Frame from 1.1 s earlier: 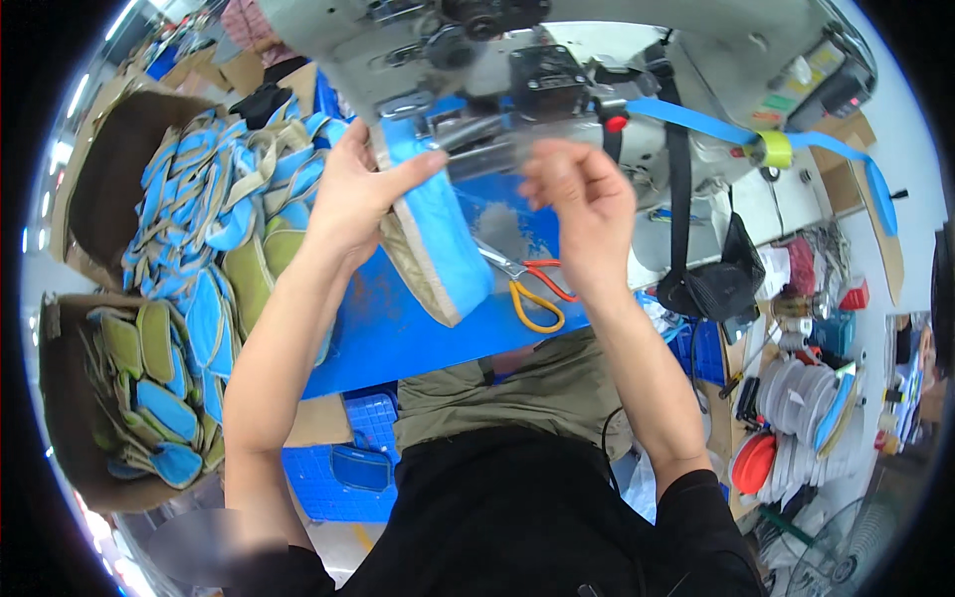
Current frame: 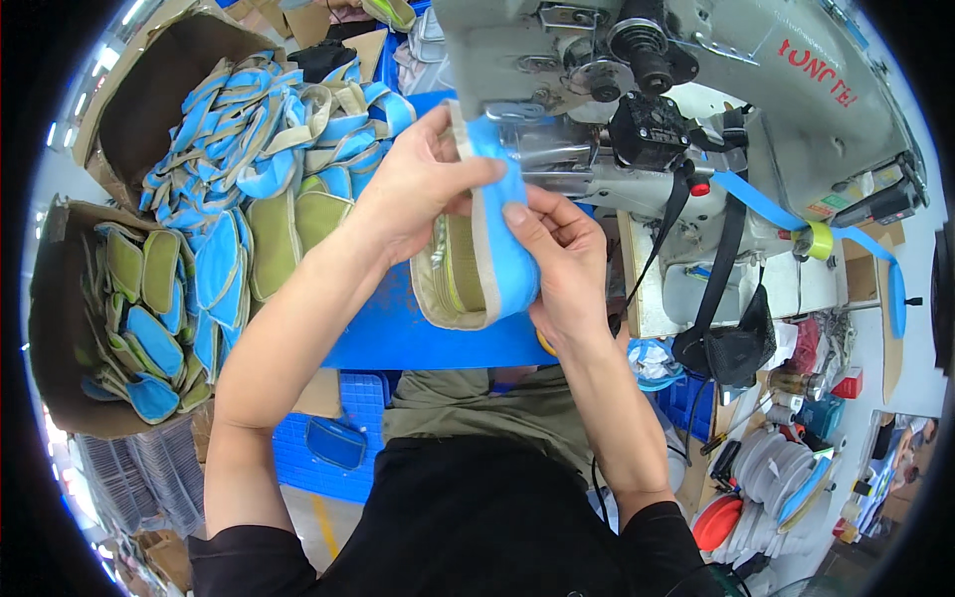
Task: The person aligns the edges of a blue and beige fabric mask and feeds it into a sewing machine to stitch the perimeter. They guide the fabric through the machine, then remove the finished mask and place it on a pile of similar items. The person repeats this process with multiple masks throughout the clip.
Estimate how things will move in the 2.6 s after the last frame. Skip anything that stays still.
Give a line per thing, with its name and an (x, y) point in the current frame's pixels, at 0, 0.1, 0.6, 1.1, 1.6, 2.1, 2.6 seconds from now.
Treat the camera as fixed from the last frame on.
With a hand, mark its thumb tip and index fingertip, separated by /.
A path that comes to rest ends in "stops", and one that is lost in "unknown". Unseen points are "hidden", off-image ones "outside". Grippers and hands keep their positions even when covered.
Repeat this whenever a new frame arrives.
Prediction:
blue and beige fabric piece: (480, 224) (481, 220) (482, 201) (483, 163) (492, 163) (371, 242) (372, 246)
left hand: (507, 168)/(491, 122) (511, 173)/(495, 126) (516, 180)/(496, 124) (500, 159)/(486, 126) (491, 128)/(499, 138) (366, 241)/(381, 237) (379, 258)/(386, 248)
right hand: (509, 212)/(506, 192) (511, 208)/(508, 189) (513, 212)/(508, 196) (897, 220)/(902, 199) unknown

